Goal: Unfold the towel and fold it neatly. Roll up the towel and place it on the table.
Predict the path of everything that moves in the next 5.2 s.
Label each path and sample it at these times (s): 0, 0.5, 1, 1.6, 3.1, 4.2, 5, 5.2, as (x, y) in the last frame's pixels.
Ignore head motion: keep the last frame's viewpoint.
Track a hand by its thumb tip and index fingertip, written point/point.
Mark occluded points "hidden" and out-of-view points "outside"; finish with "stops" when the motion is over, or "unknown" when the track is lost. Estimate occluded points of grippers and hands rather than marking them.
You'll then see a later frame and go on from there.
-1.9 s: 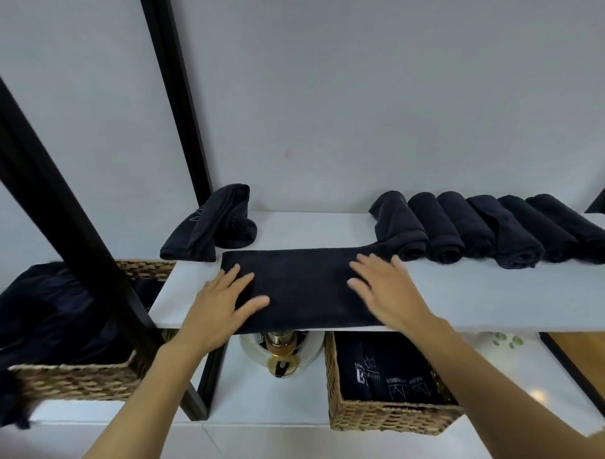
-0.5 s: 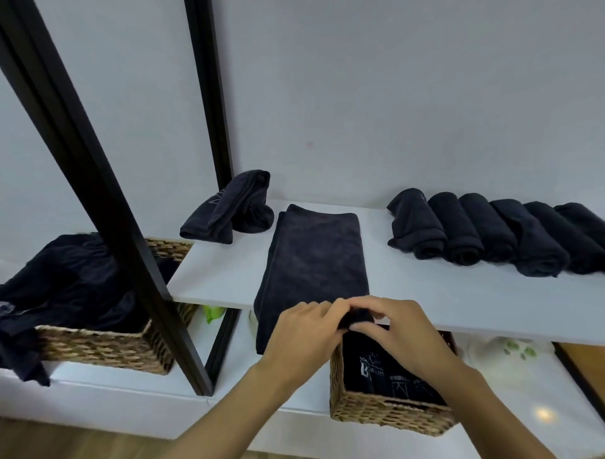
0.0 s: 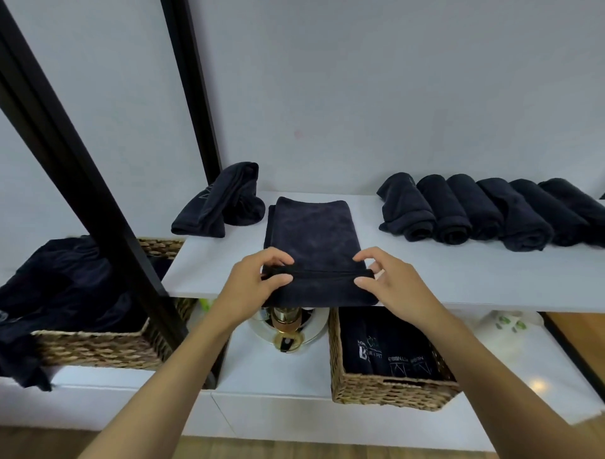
dark navy towel: (315, 254) (316, 254) (321, 238) (328, 223) (326, 194) (495, 220) (571, 212) (571, 212)
left hand: (289, 274)/(294, 265) (290, 316)/(281, 282) (287, 261)/(297, 259) (296, 265)/(301, 246) (316, 241)/(308, 219) (458, 242)/(441, 249) (441, 242)/(427, 249) (322, 227)/(323, 230)
right hand: (357, 276)/(353, 260) (355, 310)/(349, 291) (350, 261)/(346, 257) (348, 264)/(347, 255) (335, 208)/(344, 212) (520, 235)/(525, 238) (444, 207)/(445, 188) (324, 215)/(320, 199)

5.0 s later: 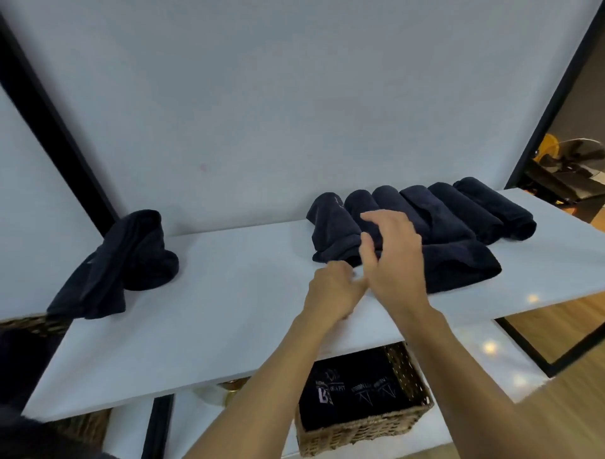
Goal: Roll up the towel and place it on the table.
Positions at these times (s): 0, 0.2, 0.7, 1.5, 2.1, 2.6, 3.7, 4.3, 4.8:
dark navy towel with white logo: (118, 265) (118, 265) (122, 255) (212, 232) (241, 234) (243, 241) (242, 186) (212, 251) (244, 207)
left hand: (371, 272)/(358, 283) (241, 278)/(244, 280) (76, 295)/(83, 300) (114, 58)/(164, 89) (177, 52)/(191, 82) (204, 82)/(200, 99) (14, 9)/outside (183, 93)/(160, 55) (208, 172)/(217, 156)
right hand: (365, 237)/(363, 217) (238, 267)/(230, 249) (95, 295)/(74, 267) (160, 93)/(174, 107) (207, 86)/(204, 80) (190, 97)/(214, 108) (377, 57)/(356, 62) (178, 95)/(163, 87) (286, 52)/(262, 15)

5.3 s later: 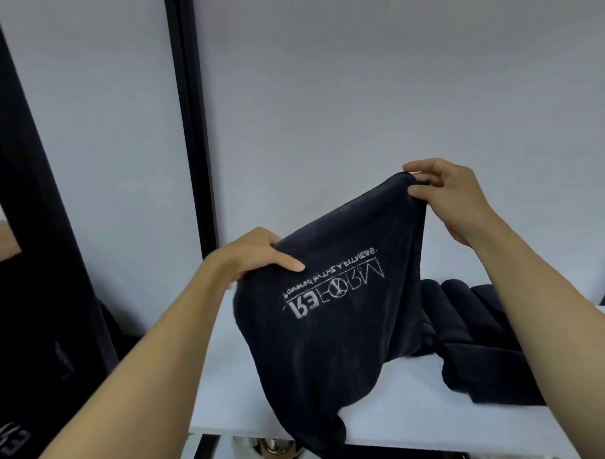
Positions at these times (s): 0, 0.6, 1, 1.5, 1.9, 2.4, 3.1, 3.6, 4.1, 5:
dark navy towel with white logo: (331, 308) (301, 248) (293, 354) (290, 347) (295, 348) (290, 358) (289, 358) (293, 365) (297, 354) (299, 351)
left hand: (300, 272)/(301, 264) (247, 239)/(243, 227) (218, 378)/(221, 365) (220, 306)/(224, 305) (223, 312)/(220, 309) (240, 352)/(230, 352) (237, 391)/(231, 381) (243, 352)/(243, 344) (242, 338)/(244, 332) (233, 336)/(234, 330)
right hand: (413, 192)/(404, 168) (403, 233)/(378, 214) (404, 364)/(391, 374) (374, 322)/(372, 329) (373, 323)/(372, 321) (286, 347)/(277, 316) (227, 337)/(229, 330) (240, 341)/(230, 311) (299, 378)/(316, 370) (363, 369)/(367, 355)

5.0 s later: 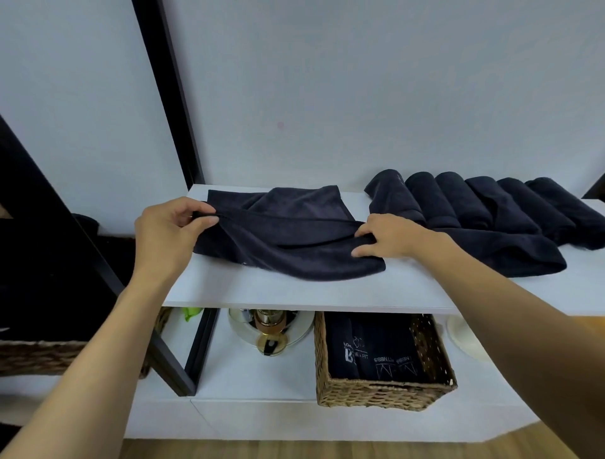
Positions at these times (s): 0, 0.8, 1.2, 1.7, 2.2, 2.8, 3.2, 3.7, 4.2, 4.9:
dark navy towel with white logo: (288, 235) (295, 173) (306, 146) (292, 53) (283, 235) (276, 229) (278, 229) (275, 253) (270, 242) (270, 244)
left hand: (216, 217)/(216, 210) (176, 142)/(170, 133) (182, 23)/(175, 12) outside (181, 209)/(183, 201) (234, 187)/(226, 177) (234, 229)/(218, 215) (211, 214)/(203, 214) (258, 223)/(248, 207) (229, 295)/(239, 277)
right hand: (351, 252)/(356, 241) (414, 129)/(417, 130) (418, 28)/(416, 30) outside (382, 221)/(385, 227) (310, 195)/(309, 182) (310, 212)/(315, 203) (288, 257)/(287, 246) (298, 271)/(315, 232) (318, 292)/(312, 275)

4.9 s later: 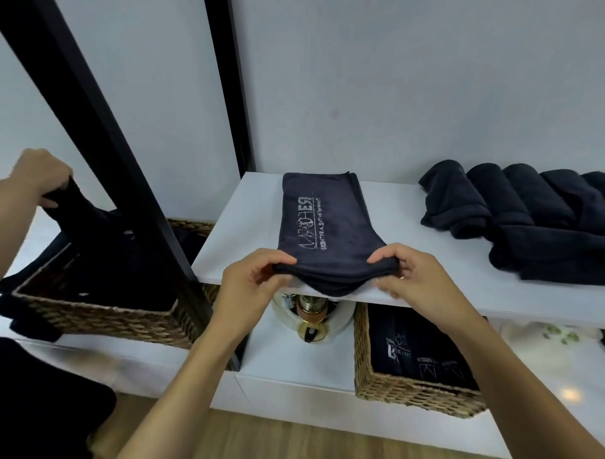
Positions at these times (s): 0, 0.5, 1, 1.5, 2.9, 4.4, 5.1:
dark navy towel with white logo: (326, 232) (328, 235) (327, 234) (325, 231) (327, 231) (340, 226) (372, 199)
left hand: (284, 279)/(295, 262) (293, 252)/(295, 253) (296, 249)/(287, 242) (303, 253)/(310, 249) (307, 216)/(295, 223) (338, 202)/(335, 201) (380, 187)/(355, 174)
right hand: (373, 283)/(367, 265) (378, 256)/(374, 248) (346, 288)/(339, 271) (352, 244)/(346, 238) (341, 261)/(337, 233) (342, 226)/(345, 212) (377, 196)/(386, 191)

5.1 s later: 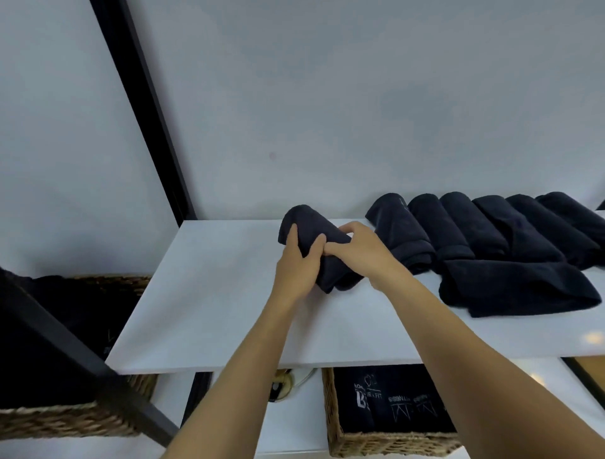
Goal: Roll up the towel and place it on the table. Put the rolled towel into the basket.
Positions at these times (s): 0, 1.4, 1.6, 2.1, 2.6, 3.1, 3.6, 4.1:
dark navy towel with white logo: (320, 244) (379, 227) (375, 225) (372, 232) stops
woven wicker basket: (389, 414) (389, 414) (389, 414) (389, 414) (393, 399) (395, 396) outside outside
left hand: (323, 235)/(298, 220) (377, 231)/(362, 221) (375, 232)/(362, 233) (388, 320)/(394, 310) (347, 393)/(328, 379) (330, 407)/(332, 391) outside unknown
right hand: (321, 246)/(331, 238) (417, 237)/(407, 234) (408, 246)/(400, 223) (428, 320)/(421, 305) (457, 401)/(467, 395) (468, 395)/(462, 387) outside unknown

